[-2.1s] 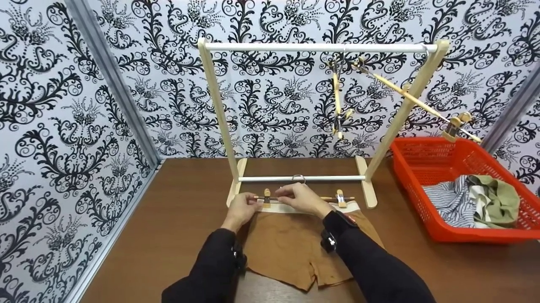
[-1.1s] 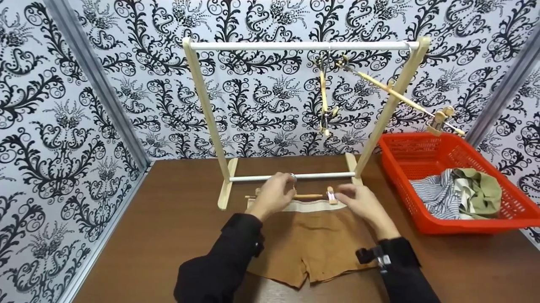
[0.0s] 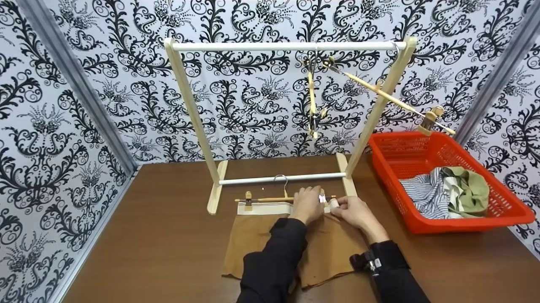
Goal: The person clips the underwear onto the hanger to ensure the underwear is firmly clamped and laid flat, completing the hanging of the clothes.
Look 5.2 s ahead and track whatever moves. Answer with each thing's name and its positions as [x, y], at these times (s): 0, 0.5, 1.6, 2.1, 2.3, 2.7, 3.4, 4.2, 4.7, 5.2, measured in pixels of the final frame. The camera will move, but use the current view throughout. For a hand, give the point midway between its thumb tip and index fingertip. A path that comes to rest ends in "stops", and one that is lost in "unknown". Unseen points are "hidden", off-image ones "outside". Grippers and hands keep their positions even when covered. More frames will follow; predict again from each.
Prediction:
left hand: [323, 199] [323, 199] [327, 194] [325, 185] [324, 184] [324, 179] [325, 181] [326, 186] [325, 187] [323, 190]
right hand: [335, 210] [333, 209] [332, 205] [331, 201] [331, 203] [331, 204] [334, 196] stops

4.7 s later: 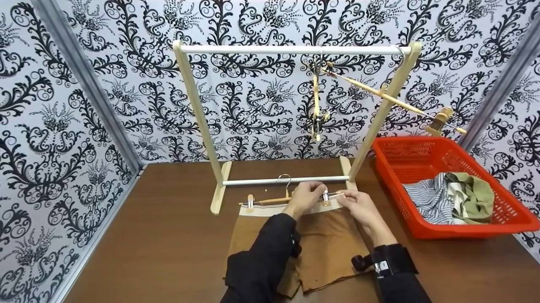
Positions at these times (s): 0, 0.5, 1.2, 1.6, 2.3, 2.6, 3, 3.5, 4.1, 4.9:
brown boxer shorts: [310, 241] [308, 242] [298, 246] [298, 246] [298, 246] [298, 246] [298, 246] [298, 246] [297, 251] [296, 230]
wooden clip hanger: [287, 200] [287, 201] [288, 203] [289, 203] [289, 203] [289, 203] [289, 203] [290, 203] [290, 202] [287, 179]
left hand: [327, 190] [326, 193] [314, 191] [293, 196] [286, 209] [287, 208] [286, 204] [286, 200] [284, 203] [274, 178]
right hand: [339, 199] [339, 198] [332, 197] [324, 209] [322, 219] [321, 220] [321, 220] [321, 221] [334, 203] [321, 191]

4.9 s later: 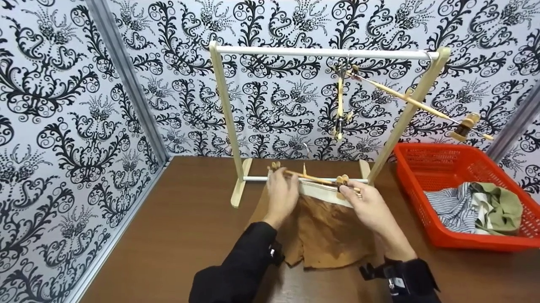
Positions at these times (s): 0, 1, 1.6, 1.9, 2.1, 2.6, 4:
brown boxer shorts: [314, 226] [291, 218] [271, 185] [253, 173] [247, 166] [242, 164] [242, 119]
wooden clip hanger: [306, 177] [289, 169] [266, 123] [251, 107] [246, 98] [237, 90] [234, 94]
left hand: [294, 176] [281, 162] [261, 117] [250, 103] [237, 88] [228, 84] [235, 111]
right hand: [340, 191] [309, 193] [283, 160] [268, 139] [259, 132] [244, 117] [231, 140]

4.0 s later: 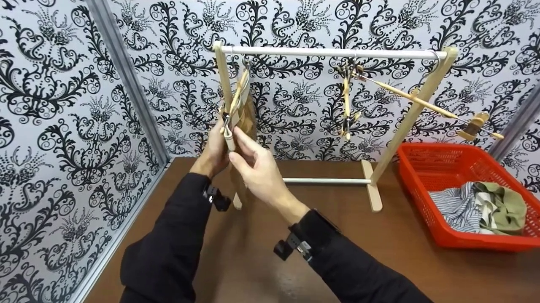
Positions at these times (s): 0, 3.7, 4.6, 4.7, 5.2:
brown boxer shorts: [246, 120] [236, 134] stops
striped boxer shorts: [454, 207] [453, 201] [360, 209] [347, 222] [308, 224]
left hand: [239, 112] [435, 209] [348, 201] [335, 208] [295, 207]
right hand: [236, 142] [447, 183] [365, 172] [357, 180] [325, 226]

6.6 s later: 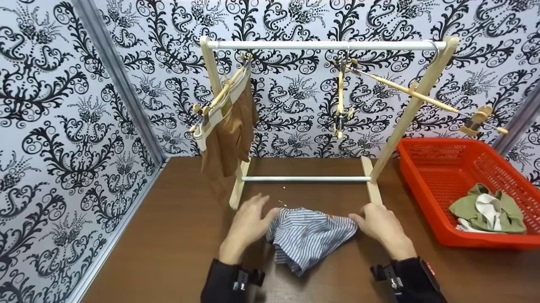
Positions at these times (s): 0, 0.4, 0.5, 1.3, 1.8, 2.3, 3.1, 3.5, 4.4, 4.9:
striped boxer shorts: [309, 237] [311, 243] [313, 256] [328, 266] [327, 257] [333, 247] [326, 226] [324, 219] [314, 241] [314, 241]
left hand: [277, 206] [293, 227] [294, 235] [308, 255] [317, 230] [322, 237] [275, 209] [261, 189] [263, 200] [265, 199]
right hand: [355, 221] [356, 235] [356, 236] [343, 231] [332, 205] [349, 186] [383, 174] [392, 178] [366, 200] [369, 200]

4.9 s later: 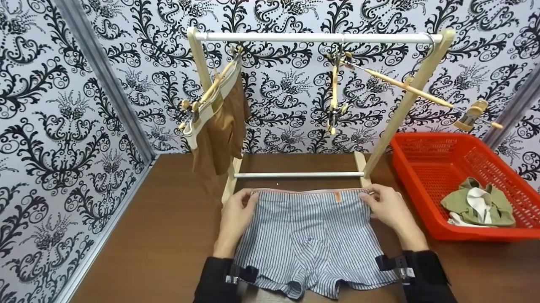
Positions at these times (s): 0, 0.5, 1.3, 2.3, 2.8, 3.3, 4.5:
left hand: [258, 196] [266, 201] [286, 235] [286, 234] [289, 216] [317, 188] [406, 83]
right hand: [362, 196] [350, 207] [340, 237] [338, 235] [383, 172] [460, 152] [461, 126]

